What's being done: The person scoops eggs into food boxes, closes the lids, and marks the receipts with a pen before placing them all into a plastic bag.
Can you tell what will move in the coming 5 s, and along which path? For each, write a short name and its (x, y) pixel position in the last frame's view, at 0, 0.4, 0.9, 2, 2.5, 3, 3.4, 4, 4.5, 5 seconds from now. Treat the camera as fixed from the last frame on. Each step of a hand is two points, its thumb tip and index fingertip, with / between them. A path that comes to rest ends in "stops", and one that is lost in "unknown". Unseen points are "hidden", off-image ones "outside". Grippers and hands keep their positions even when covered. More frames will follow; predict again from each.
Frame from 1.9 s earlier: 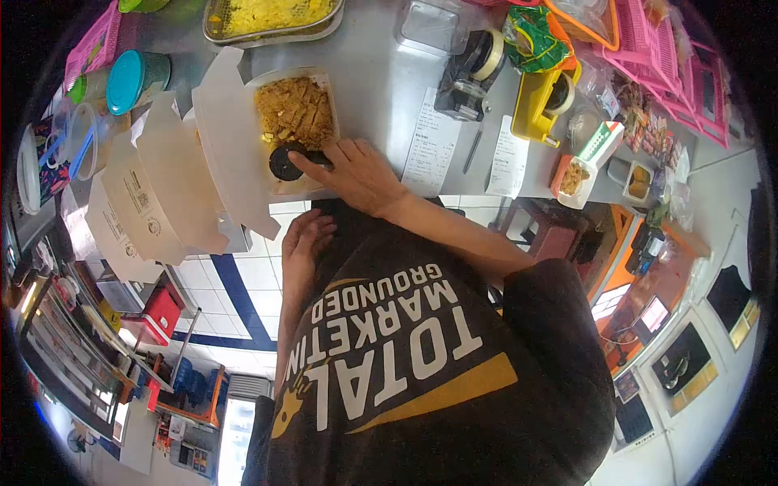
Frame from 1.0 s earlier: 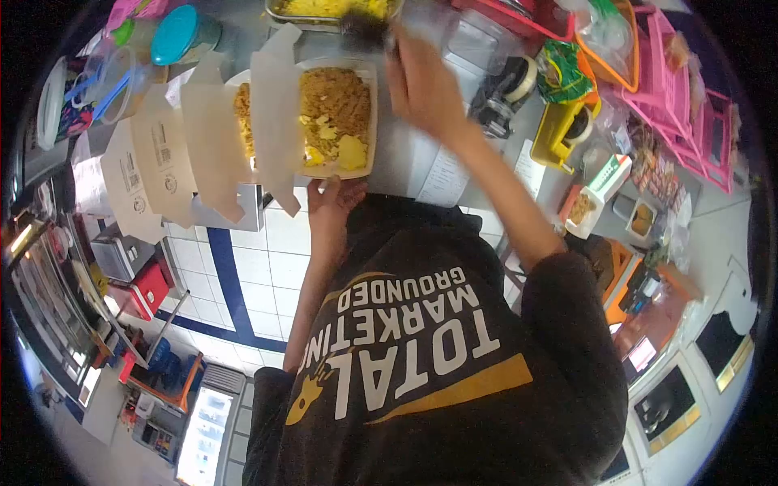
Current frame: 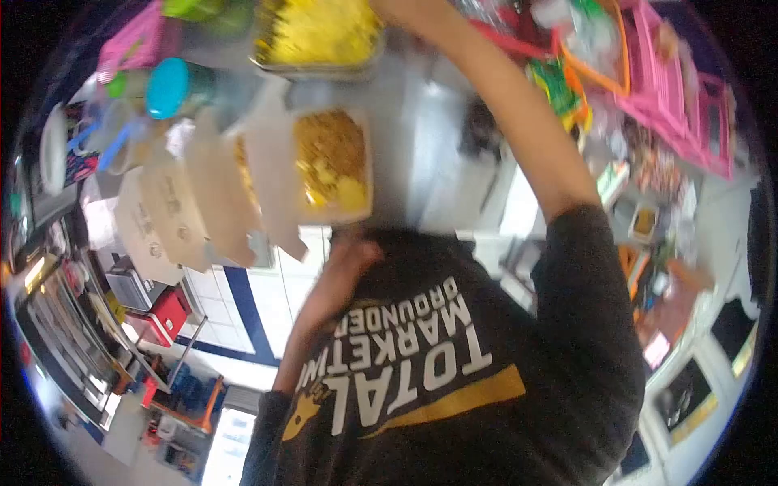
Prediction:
black serving spoon: outside outside (294, 18) (310, 9) (275, 43) (300, 29) (205, 156) (210, 159) (304, 8) (436, 81)
left hand: (370, 259)/(370, 240) (216, 75)/(223, 69) (247, 59)/(256, 61) (149, 167)/(172, 139) (227, 66)/(246, 59) (165, 114)/(197, 89) (114, 230)/(137, 185) (141, 205)/(165, 171) (184, 134)/(228, 98) (539, 208)/(541, 172)
right hand: outside outside (311, 30)/(314, 17) (317, 11)/(328, 22) (285, 51)/(298, 44) (300, 28)/(313, 40) (219, 144)/(230, 135) (232, 137)/(233, 133) (296, 43)/(310, 43) (421, 123)/(416, 120)

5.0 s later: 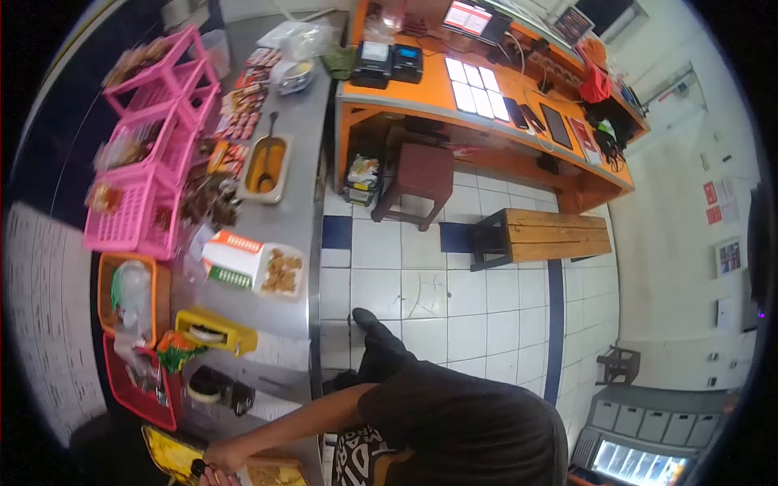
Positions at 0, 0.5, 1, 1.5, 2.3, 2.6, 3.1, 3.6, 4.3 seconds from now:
black serving spoon: (199, 467) hidden hidden hidden hidden hidden hidden outside outside
left hand: outside/(200, 471) (213, 407)/(220, 383) (225, 409)/(231, 383) (229, 416)/(232, 391) (242, 426)/(228, 395) (248, 437)/(225, 398) (207, 482)/(200, 450) outside/(232, 480) outside/(212, 485)
right hand: (220, 472)/(222, 469) (236, 432)/(237, 429) (243, 433)/(243, 429) (244, 437)/(244, 434) (243, 440)/(242, 437) (243, 443)/(242, 439) (233, 450)/(226, 440) (184, 459)/(173, 458) (193, 463)/(186, 462)

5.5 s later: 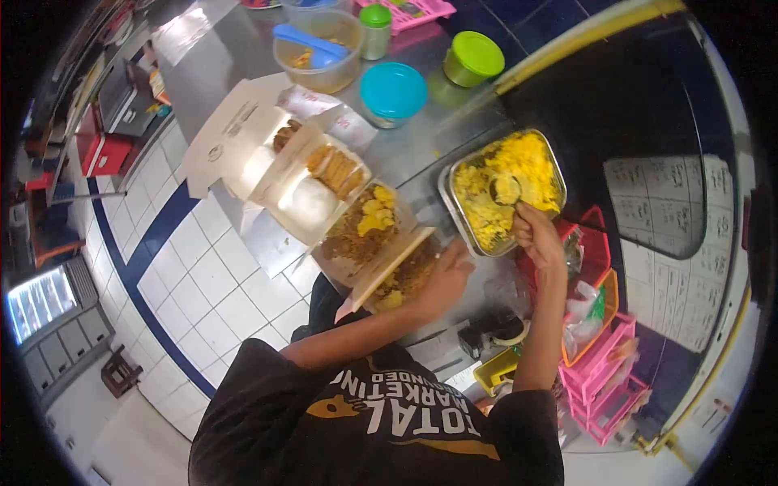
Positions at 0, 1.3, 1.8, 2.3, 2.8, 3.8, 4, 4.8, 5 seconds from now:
black serving spoon: (508, 197) (340, 176) (499, 172) (493, 214) stops
paper food box with rice, sliced chicken and egg: (402, 275) (402, 275) (402, 275) (402, 275) (402, 275) (401, 293) (390, 281) (412, 306) (410, 300)
left hand: (469, 265)/(468, 242) (250, 245)/(272, 239) (253, 248)/(279, 243) (358, 309)/(361, 310) (405, 304)/(401, 290) (370, 315)/(371, 295) (354, 304)/(350, 290) (438, 293)/(437, 285) (440, 282)/(438, 263)
right hand: (519, 204)/(521, 215) (366, 156)/(350, 153) (501, 189)/(499, 180) (543, 340)/(543, 336) (426, 311)/(426, 315) (451, 322)/(466, 319) (450, 292)/(452, 289) (482, 347)/(497, 346) (479, 333)/(488, 327)

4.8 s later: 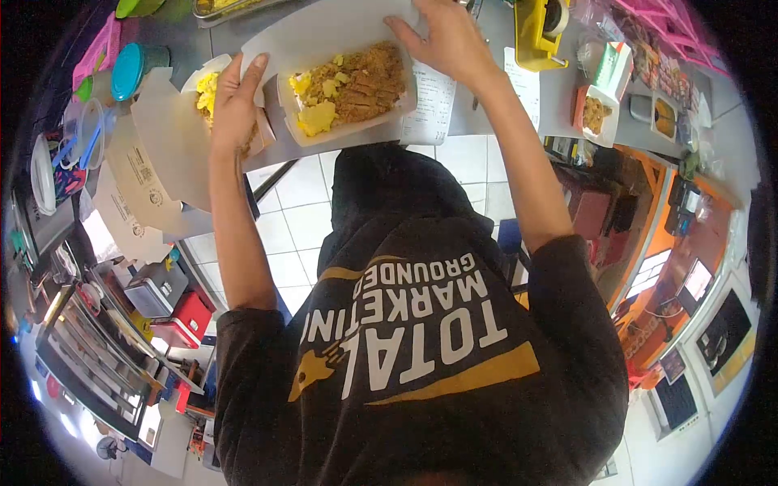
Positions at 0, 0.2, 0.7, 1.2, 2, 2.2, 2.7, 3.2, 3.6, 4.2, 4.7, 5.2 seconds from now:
paper food box with rice, sliced chicken and egg: (344, 87) (346, 87) (343, 85) (347, 81) (349, 83) (347, 83) (348, 82) (350, 89) (354, 89) (351, 92) (356, 89) (356, 76)
left hand: (261, 56)/(272, 52) (257, 49)/(259, 44) (259, 28)/(267, 30) (287, 24)/(287, 19) (322, 27)/(334, 15) (323, 24)/(333, 15) (341, 17)/(348, 8) (296, 97)/(282, 79) (283, 89)/(288, 89) (305, 101)/(290, 67) (328, 129)/(345, 66) (338, 120)/(339, 56)
right hand: (402, 13)/outside (400, 14)/outside outside outside (377, 1)/outside outside outside (403, 73)/(400, 49) (419, 44)/(412, 59) (415, 89)/(416, 61) (387, 119)/(411, 96) (415, 83)/(428, 75)

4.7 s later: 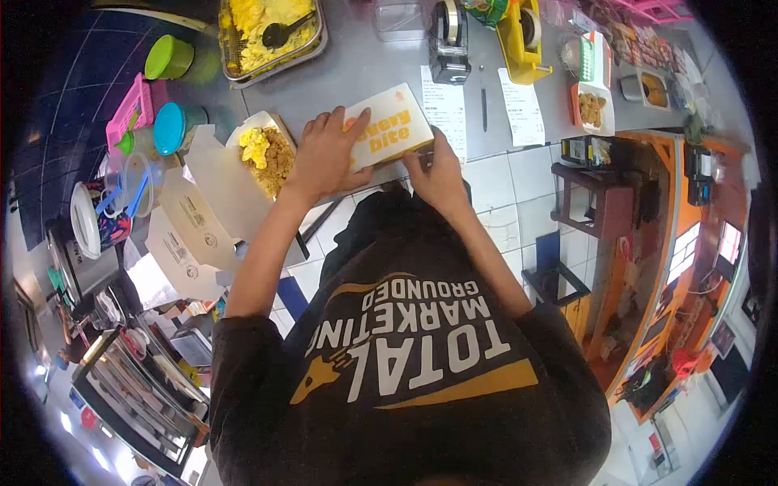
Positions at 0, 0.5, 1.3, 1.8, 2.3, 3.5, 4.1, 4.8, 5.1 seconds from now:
paper food box with rice, sliced chicken and egg: (381, 131) (378, 120) (379, 119) (376, 122) (380, 117) (376, 109) (352, 86) (347, 92) (347, 92)
ballpoint pen: (484, 109) (484, 109) (484, 109) (484, 109) (484, 109) (484, 109) (478, 100) (483, 124) (484, 126)
left hand: (364, 167)/(369, 111) (371, 158)/(362, 103) (375, 155)/(384, 116) (375, 156)/(386, 119) (375, 154)/(392, 122) (377, 146)/(383, 106) (360, 124)/(367, 86) (430, 177)/(441, 152) (430, 178)/(441, 153)
right hand: (412, 152)/(427, 129) (429, 117)/(438, 109) (433, 122)/(429, 103) (439, 122)/(418, 105) (461, 55)/(458, 60) (391, 136)/(393, 144) (469, 106)/(481, 108) (463, 124)/(469, 123) (463, 126)/(470, 125)

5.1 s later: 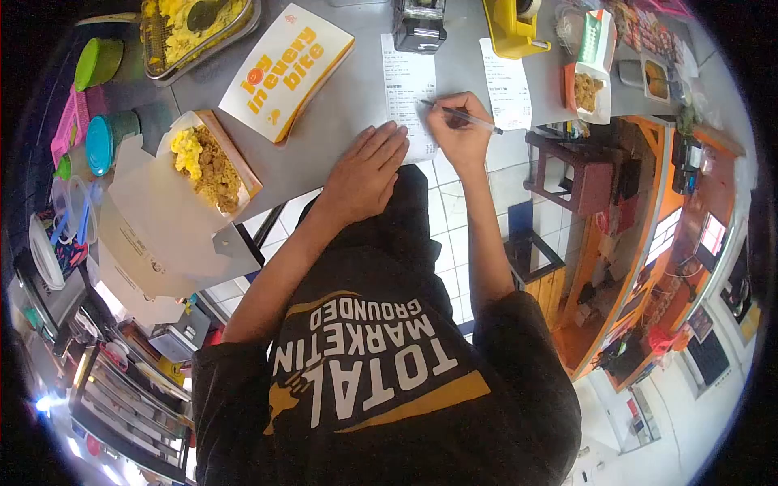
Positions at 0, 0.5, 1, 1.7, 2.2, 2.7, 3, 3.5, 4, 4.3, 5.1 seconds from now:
paper food box with rice, sliced chicken and egg: (288, 74) (288, 74) (288, 74) (288, 74) (288, 74) (288, 74) (288, 74) (288, 74) (290, 68) (290, 68) (305, 67)
ballpoint pen: (463, 117) (460, 119) (461, 122) (460, 137) (459, 141) (458, 126) (454, 121) (456, 151) (461, 66) hidden hidden
right hand: (433, 109)/(443, 108) (432, 112)/(441, 113) (434, 114)/(443, 115) (434, 128)/(443, 129) (434, 130)/(442, 132) (435, 115)/(444, 116) (431, 111)/(440, 113) (434, 142)/(441, 143) (468, 75)/(490, 60) (349, 76)/(345, 54) (243, 109)/(234, 97)

